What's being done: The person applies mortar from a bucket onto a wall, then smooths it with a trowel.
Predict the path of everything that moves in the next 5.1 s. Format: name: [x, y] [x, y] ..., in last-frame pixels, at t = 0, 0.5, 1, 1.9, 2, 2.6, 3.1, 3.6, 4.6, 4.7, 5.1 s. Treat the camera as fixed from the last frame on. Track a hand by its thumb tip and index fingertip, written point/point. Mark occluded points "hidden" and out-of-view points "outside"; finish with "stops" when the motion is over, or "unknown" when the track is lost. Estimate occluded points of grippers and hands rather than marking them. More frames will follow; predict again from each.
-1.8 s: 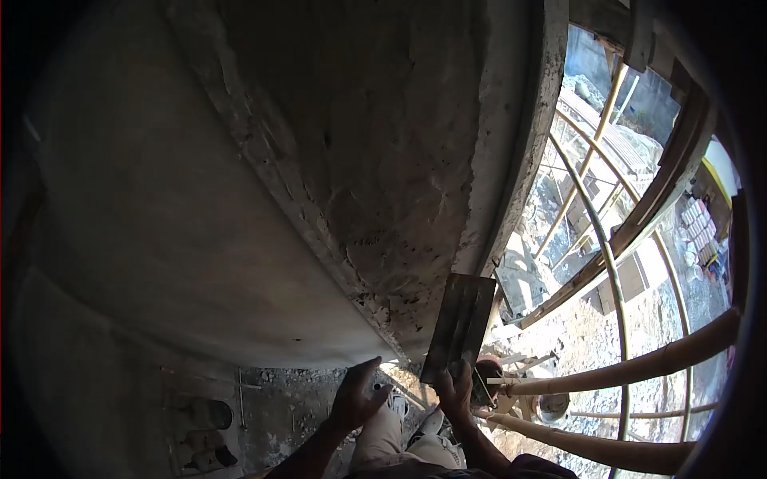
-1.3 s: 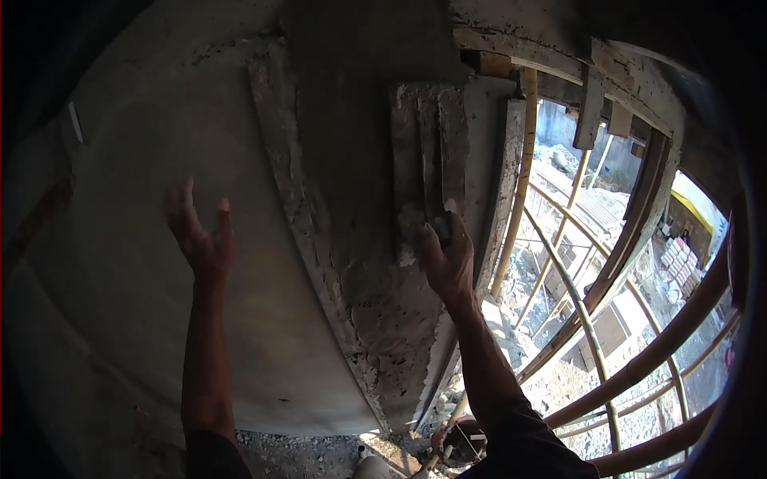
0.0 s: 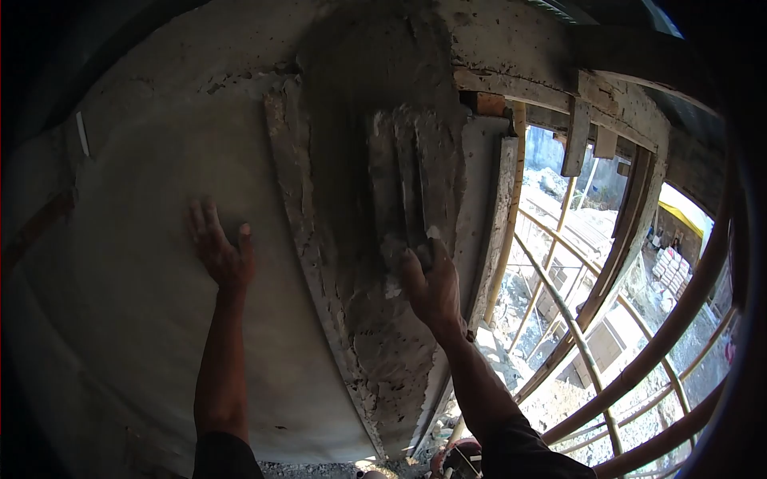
rectangular plastering trowel: [415, 198] [368, 148] [387, 296] [423, 236] [421, 288] [435, 150] [405, 323] [423, 341] [443, 395] [444, 360] [395, 210]
right hand: [405, 253]/[420, 244] [382, 182]/[402, 170] [393, 333]/[408, 323] [421, 281]/[438, 267] [417, 324]/[432, 308] [431, 175]/[443, 170] [414, 357]/[422, 347] [424, 371]/[434, 366] [428, 431]/[444, 418] [438, 398]/[448, 390] [417, 247]/[434, 226]

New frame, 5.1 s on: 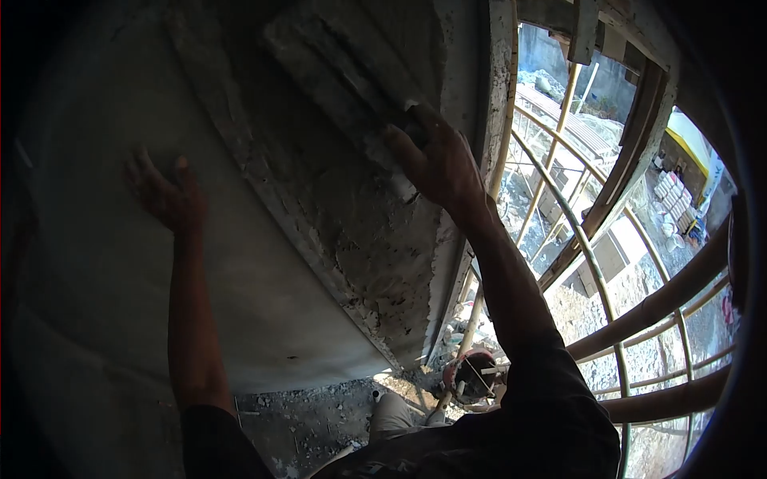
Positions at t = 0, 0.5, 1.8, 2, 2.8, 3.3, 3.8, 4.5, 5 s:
rectangular plastering trowel: [354, 93] [378, 195] [391, 105] [416, 162] [385, 181] [339, 42] [354, 98] [358, 102] [405, 118]
right hand: [389, 136]/[411, 109] [408, 227]/[417, 200] [395, 163]/[424, 150] [404, 203]/[425, 195] [377, 213]/[369, 217] [337, 54]/[322, 81] [355, 148]/[377, 139] [371, 145]/[399, 128] [396, 160]/[426, 152]

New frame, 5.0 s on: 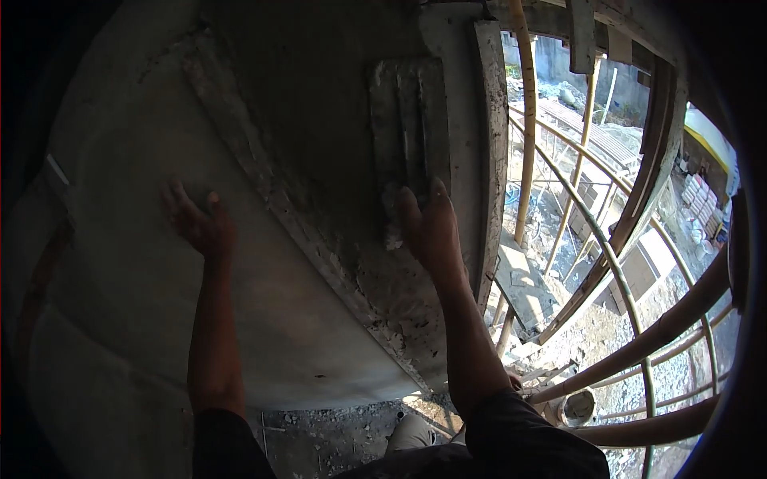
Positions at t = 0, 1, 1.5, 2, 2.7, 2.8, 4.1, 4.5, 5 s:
rectangular plastering trowel: [411, 150] [373, 226] [388, 150] [418, 96] [404, 267] [392, 252] [422, 295] [381, 172] [305, 134]
right hand: [402, 191]/[435, 181] [386, 258]/[404, 242] [401, 192]/[427, 169] [416, 119]/[434, 117] [408, 299]/[426, 276] [399, 286]/[419, 263] [413, 313]/[413, 308] [371, 210]/[375, 216] [312, 195]/[329, 186]

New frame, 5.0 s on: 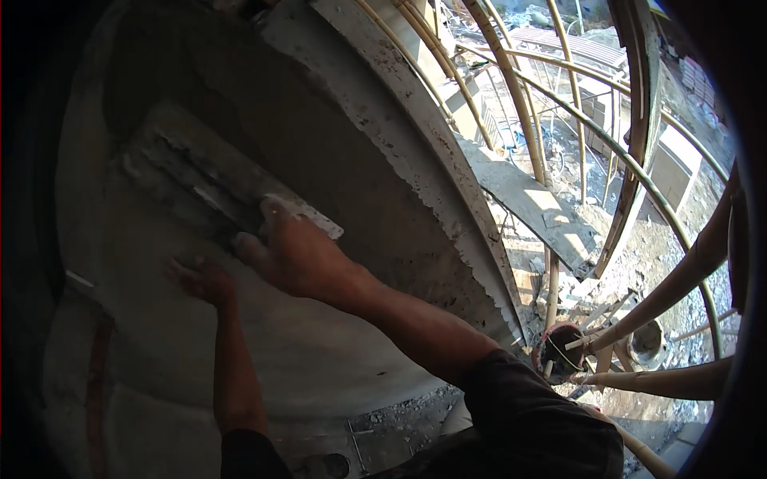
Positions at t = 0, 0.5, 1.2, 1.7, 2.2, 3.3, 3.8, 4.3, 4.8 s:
rectangular plastering trowel: [222, 192] [303, 187] [249, 132] [359, 204] [183, 62] [236, 166] [424, 285] [342, 220] [420, 269]
right hand: [243, 242]/[269, 221] [322, 212]/[347, 196] [275, 142]/[308, 125] [384, 237]/[396, 207] [185, 70]/[224, 70] [250, 195]/[280, 183] [433, 308]/[440, 287] [358, 256]/[376, 234] [427, 295]/[434, 275]

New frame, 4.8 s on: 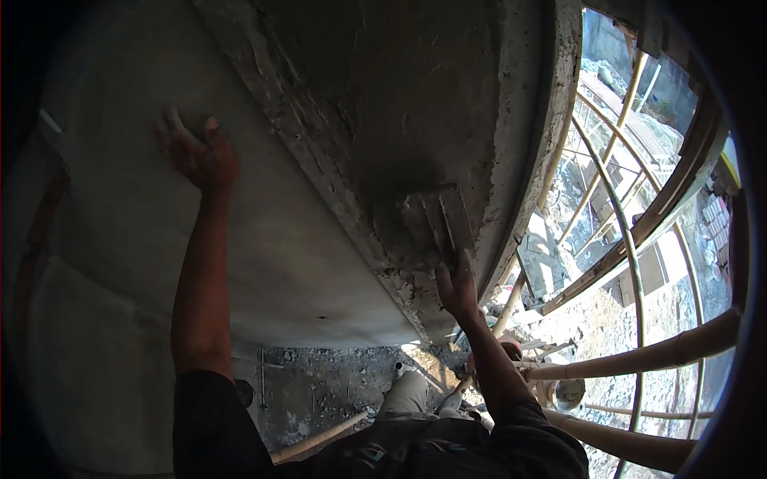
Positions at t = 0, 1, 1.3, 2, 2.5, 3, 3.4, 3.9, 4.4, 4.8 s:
rectangular plastering trowel: [441, 235] [419, 220] [405, 147] [410, 209] [411, 190] [390, 169] [453, 198] [327, 67] [476, 193] [462, 69]
right hand: [439, 264]/[451, 247] [405, 259]/[420, 244] [395, 197]/[418, 186] [401, 242]/[420, 235] [409, 226]/[424, 216] [388, 212]/[411, 202] [433, 222]/[438, 218] [323, 116]/[358, 116] [451, 215]/[453, 212] [480, 97]/[487, 97]

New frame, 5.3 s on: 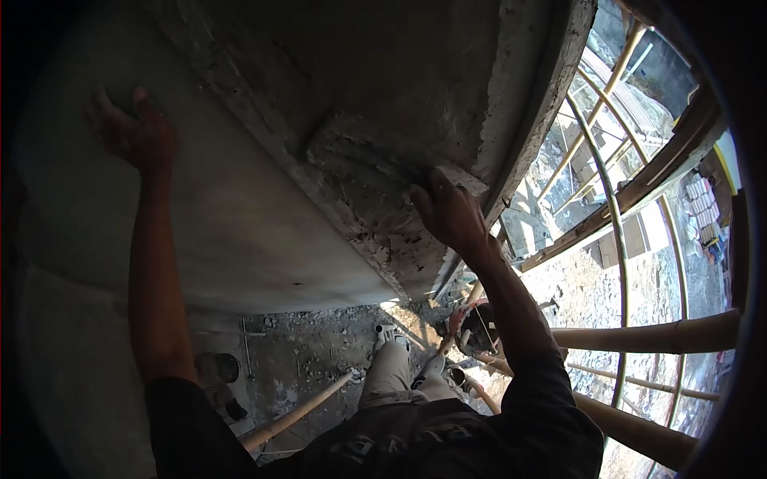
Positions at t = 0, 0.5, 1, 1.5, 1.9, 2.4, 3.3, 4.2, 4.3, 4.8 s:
rectangular plastering trowel: [393, 171] [411, 222] [474, 151] [458, 142] [483, 168] [494, 185] [455, 212] [452, 231] [452, 237] [427, 193]
left hand: [150, 88]/[101, 85] [153, 85]/[107, 80] [144, 82]/[100, 82] [144, 89]/[115, 78] [132, 89]/[115, 75] [186, 124]/[141, 120] [220, 154]/[174, 155] unknown
right hand: [415, 188]/[429, 183] [421, 229]/[430, 225] [449, 186]/[461, 181] [455, 186]/[470, 178] [459, 205]/[467, 197] [489, 222]/[505, 205] [457, 229]/[474, 228] [444, 249]/[459, 240] [443, 256]/[458, 248] [431, 221]/[457, 209]

